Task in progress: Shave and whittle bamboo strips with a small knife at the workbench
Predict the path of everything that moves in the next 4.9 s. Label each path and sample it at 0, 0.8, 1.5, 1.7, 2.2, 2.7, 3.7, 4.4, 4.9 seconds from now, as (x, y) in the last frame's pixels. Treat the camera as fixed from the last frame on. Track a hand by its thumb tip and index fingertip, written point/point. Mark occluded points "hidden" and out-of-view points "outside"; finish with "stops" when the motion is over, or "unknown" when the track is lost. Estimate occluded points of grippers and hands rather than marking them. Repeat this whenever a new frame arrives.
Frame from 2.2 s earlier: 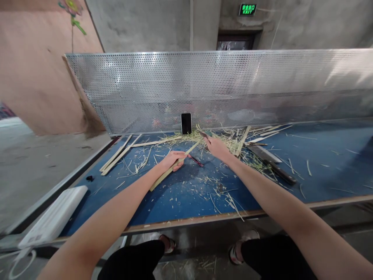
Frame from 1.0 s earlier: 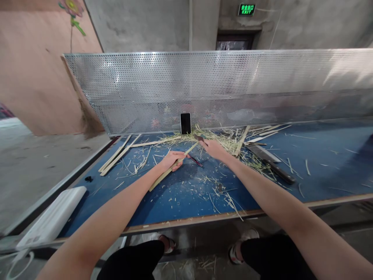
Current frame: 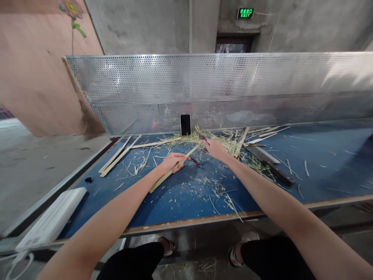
folded brown sandpaper: (203, 138) (193, 145) (202, 140) (193, 149) (200, 140) (200, 141) (188, 154) stops
right hand: (203, 141)/(202, 144) (195, 149)/(192, 147) (202, 142)/(201, 143) (192, 151)/(190, 150) (200, 143)/(199, 145) (199, 144)/(198, 147) (187, 157)/(184, 155) (188, 156)/(184, 154) (188, 155)/(191, 161)

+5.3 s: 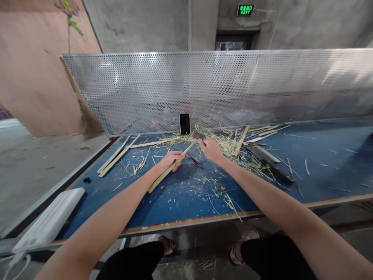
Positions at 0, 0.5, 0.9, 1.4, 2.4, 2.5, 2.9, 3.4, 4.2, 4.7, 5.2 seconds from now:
folded brown sandpaper: (199, 137) (194, 141) (197, 139) (196, 142) (195, 145) (196, 145) (196, 144) (192, 150) (188, 150) (184, 158) (180, 166)
left hand: (186, 156)/(188, 157) (186, 157)/(188, 157) (186, 157)/(188, 157) (186, 157)/(188, 157) (185, 157)/(188, 157) (185, 157)/(188, 158) (185, 158)/(188, 158) (185, 159)/(188, 159) (184, 152)/(181, 156) (184, 152)/(181, 157) (186, 154)/(184, 154)
right hand: (199, 140)/(201, 149) (194, 144)/(202, 153) (199, 141)/(203, 149) (196, 146)/(196, 150) (195, 148)/(193, 151) (196, 147)/(195, 152) (196, 148)/(195, 153) (192, 152)/(192, 157) (189, 152)/(184, 147) (183, 160)/(181, 161) (179, 169)/(175, 166)

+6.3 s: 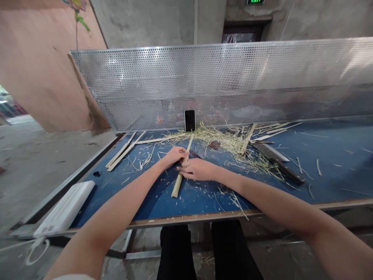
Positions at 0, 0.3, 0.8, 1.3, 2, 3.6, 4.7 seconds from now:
folded brown sandpaper: (182, 170) (185, 160) (184, 167) (181, 171) (183, 160) (178, 177) hidden
right hand: (181, 172)/(183, 174) (183, 166)/(186, 169) (184, 171)/(184, 174) (182, 174)/(186, 178) (183, 164)/(185, 167) (181, 179)/(175, 177) unknown

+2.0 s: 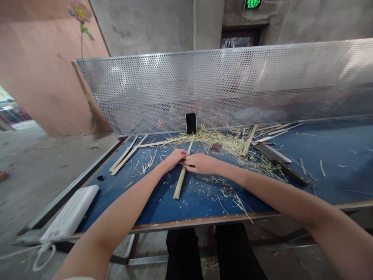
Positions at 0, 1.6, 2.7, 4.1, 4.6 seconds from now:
folded brown sandpaper: (185, 163) (181, 181) hidden (178, 189) (178, 189)
right hand: (185, 167)/(187, 170) (184, 182)/(177, 180) unknown

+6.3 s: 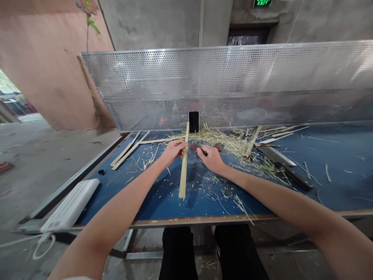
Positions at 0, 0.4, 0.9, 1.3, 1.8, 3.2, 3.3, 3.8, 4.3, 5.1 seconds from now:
folded brown sandpaper: (196, 149) (197, 151) (199, 155) (199, 150) (205, 147) stops
left hand: (189, 143)/(188, 147) (192, 138)/(191, 144) (195, 141)/(195, 147) (194, 149)/(193, 154) (190, 147)/(197, 154) (193, 167)/(199, 151) stops
right hand: (198, 148)/(206, 156) (196, 151)/(203, 158) (194, 155)/(199, 160) (199, 149)/(206, 155) (203, 146)/(211, 151) stops

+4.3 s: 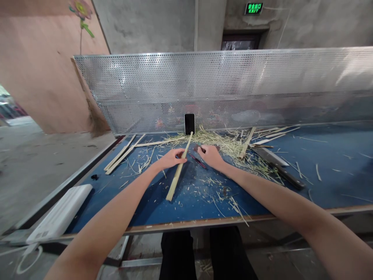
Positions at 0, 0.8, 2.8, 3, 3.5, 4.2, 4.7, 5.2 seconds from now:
long pale bamboo strip: (181, 166) (176, 167) hidden (171, 165) (174, 166) (168, 157) (167, 157) (162, 156)
folded brown sandpaper: (200, 149) (199, 150) (196, 153) (197, 152) (200, 142) (204, 141) (213, 149) hidden
small knife with dark red handle: (199, 162) (199, 162) (199, 162) (199, 162) (199, 162) (199, 162) (198, 159) (203, 145)
right hand: (199, 148)/(206, 154) (198, 150)/(205, 155) (195, 152)/(203, 157) (196, 151)/(203, 156) (199, 144)/(196, 141) (204, 143)/(200, 135) (192, 159)/(199, 159) (203, 146)/(203, 148)

